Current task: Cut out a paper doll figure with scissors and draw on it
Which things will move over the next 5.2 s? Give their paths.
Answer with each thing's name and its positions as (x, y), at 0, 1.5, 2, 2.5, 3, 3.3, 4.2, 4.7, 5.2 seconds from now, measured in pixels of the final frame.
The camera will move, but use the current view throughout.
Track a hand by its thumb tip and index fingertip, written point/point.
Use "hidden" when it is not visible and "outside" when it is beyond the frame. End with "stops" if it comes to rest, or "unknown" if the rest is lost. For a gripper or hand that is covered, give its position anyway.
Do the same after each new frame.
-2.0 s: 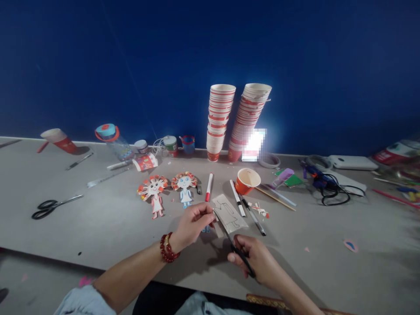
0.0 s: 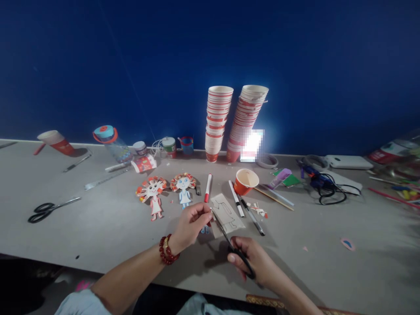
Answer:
white paper card with doll outline: (224, 215) (225, 214) (225, 215) (223, 212) (222, 209) (224, 215) (212, 220) stops
black-handled scissors: (232, 246) (230, 246) (229, 246) (232, 251) (254, 231) (252, 223) (244, 238) (236, 238) (236, 236)
right hand: (226, 255)/(239, 259) (223, 252)/(240, 258) (222, 252)/(241, 258) (222, 261)/(240, 262) (237, 231)/(243, 226) (234, 220)/(242, 216) (238, 243)/(240, 246) (232, 243)/(236, 253) (232, 241)/(238, 250)

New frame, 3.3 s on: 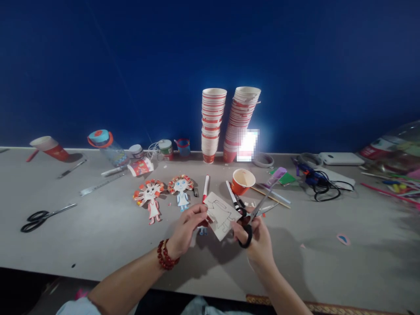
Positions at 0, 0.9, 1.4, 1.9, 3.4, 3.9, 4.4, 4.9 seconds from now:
white paper card with doll outline: (221, 215) (210, 221) (212, 221) (211, 220) (211, 213) (216, 212) (217, 208) (205, 205)
black-handled scissors: (249, 222) (242, 238) (234, 238) (234, 236) (235, 243) (236, 234) (235, 233) (226, 242)
left hand: (209, 211)/(206, 218) (211, 217)/(211, 215) (212, 220)/(213, 216) (213, 219)/(214, 217) (206, 208)/(205, 208) (203, 216)/(222, 217) (208, 222)/(224, 225) (215, 217)/(211, 228)
right hand: (232, 220)/(240, 215) (236, 243)/(238, 246) (229, 244)/(234, 253) (229, 242)/(236, 250) (228, 250)/(240, 254) (226, 236)/(238, 246) (224, 232)/(238, 242) (215, 246)/(232, 252)

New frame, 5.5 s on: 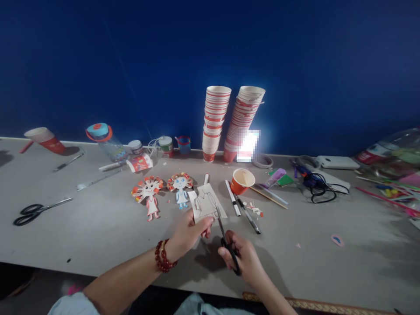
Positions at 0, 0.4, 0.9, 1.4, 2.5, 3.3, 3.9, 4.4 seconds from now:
white paper card with doll outline: (206, 203) (209, 203) (213, 204) (218, 205) (218, 205) (220, 206) (220, 206) (215, 203)
left hand: (214, 217)/(209, 226) (213, 216)/(208, 220) (213, 216)/(209, 215) (212, 213)/(211, 212) (213, 212)/(211, 210) (214, 214)/(212, 213) stops
right hand: (217, 247)/(230, 253) (219, 247)/(235, 253) (223, 251)/(240, 252) (223, 252)/(239, 252) (223, 250)/(237, 250) (222, 251)/(237, 248) (222, 251)/(234, 247) (223, 247)/(233, 246)

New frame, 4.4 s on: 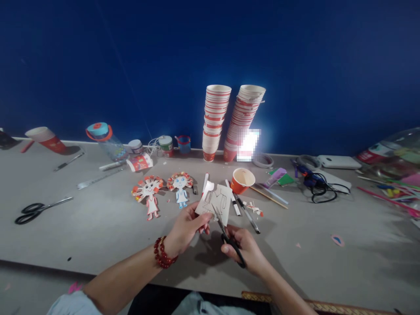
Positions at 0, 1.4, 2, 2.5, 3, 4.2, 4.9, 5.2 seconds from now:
white paper card with doll outline: (215, 203) (212, 203) (211, 202) (210, 202) (210, 202) (204, 210) (207, 217) (208, 218)
left hand: (212, 213)/(209, 215) (212, 213)/(209, 216) (213, 214)/(210, 218) (213, 215)/(212, 219) (213, 215)/(211, 219) (210, 212)/(210, 205) (210, 215)/(213, 212) (212, 215)/(214, 212)
right hand: (222, 246)/(233, 245) (219, 243)/(227, 245) (218, 241)/(225, 245) (217, 240)/(226, 244) (216, 239)/(228, 244) (219, 248)/(226, 250) (222, 249)/(220, 249) (219, 247)/(214, 245)

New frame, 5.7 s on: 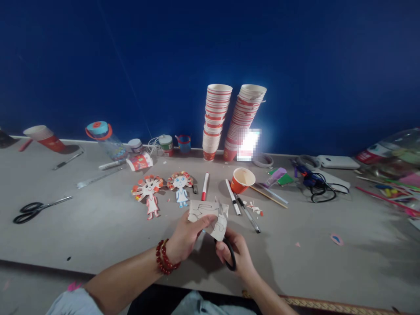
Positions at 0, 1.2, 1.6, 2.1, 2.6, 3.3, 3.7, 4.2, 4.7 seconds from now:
white paper card with doll outline: (209, 217) (208, 213) (206, 209) (210, 213) stops
right hand: (218, 242)/(211, 240) (217, 241)/(220, 246) (221, 248)/(231, 252) (221, 253)/(235, 252) (227, 253)/(236, 251) (225, 253)/(237, 251) (226, 252)/(237, 250) (226, 250)/(234, 249) (224, 249)/(232, 248)

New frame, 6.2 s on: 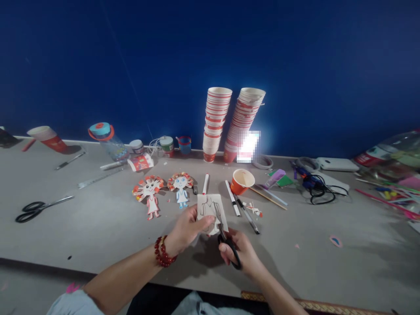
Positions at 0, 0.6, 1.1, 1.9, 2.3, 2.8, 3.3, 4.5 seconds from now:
white paper card with doll outline: (211, 214) (212, 214) (212, 215) (212, 219) (212, 219) (214, 221) (215, 223) (219, 228)
black-handled scissors: (223, 235) (223, 236) (223, 237) (223, 238) (223, 239) (225, 241) (227, 242) (230, 242)
left hand: (215, 216)/(215, 214) (215, 217)/(215, 216) (216, 219)/(217, 216) (213, 214)/(216, 209) (213, 214)/(216, 211) (215, 216)/(218, 213) (216, 218)/(220, 215) (220, 223)/(222, 220)
right hand: (220, 245)/(219, 245) (219, 244)/(219, 248) (219, 244)/(215, 245) (217, 244)/(219, 249) (217, 243)/(221, 253) (218, 244)/(214, 245) (218, 245)/(217, 246) (223, 250)/(216, 240)

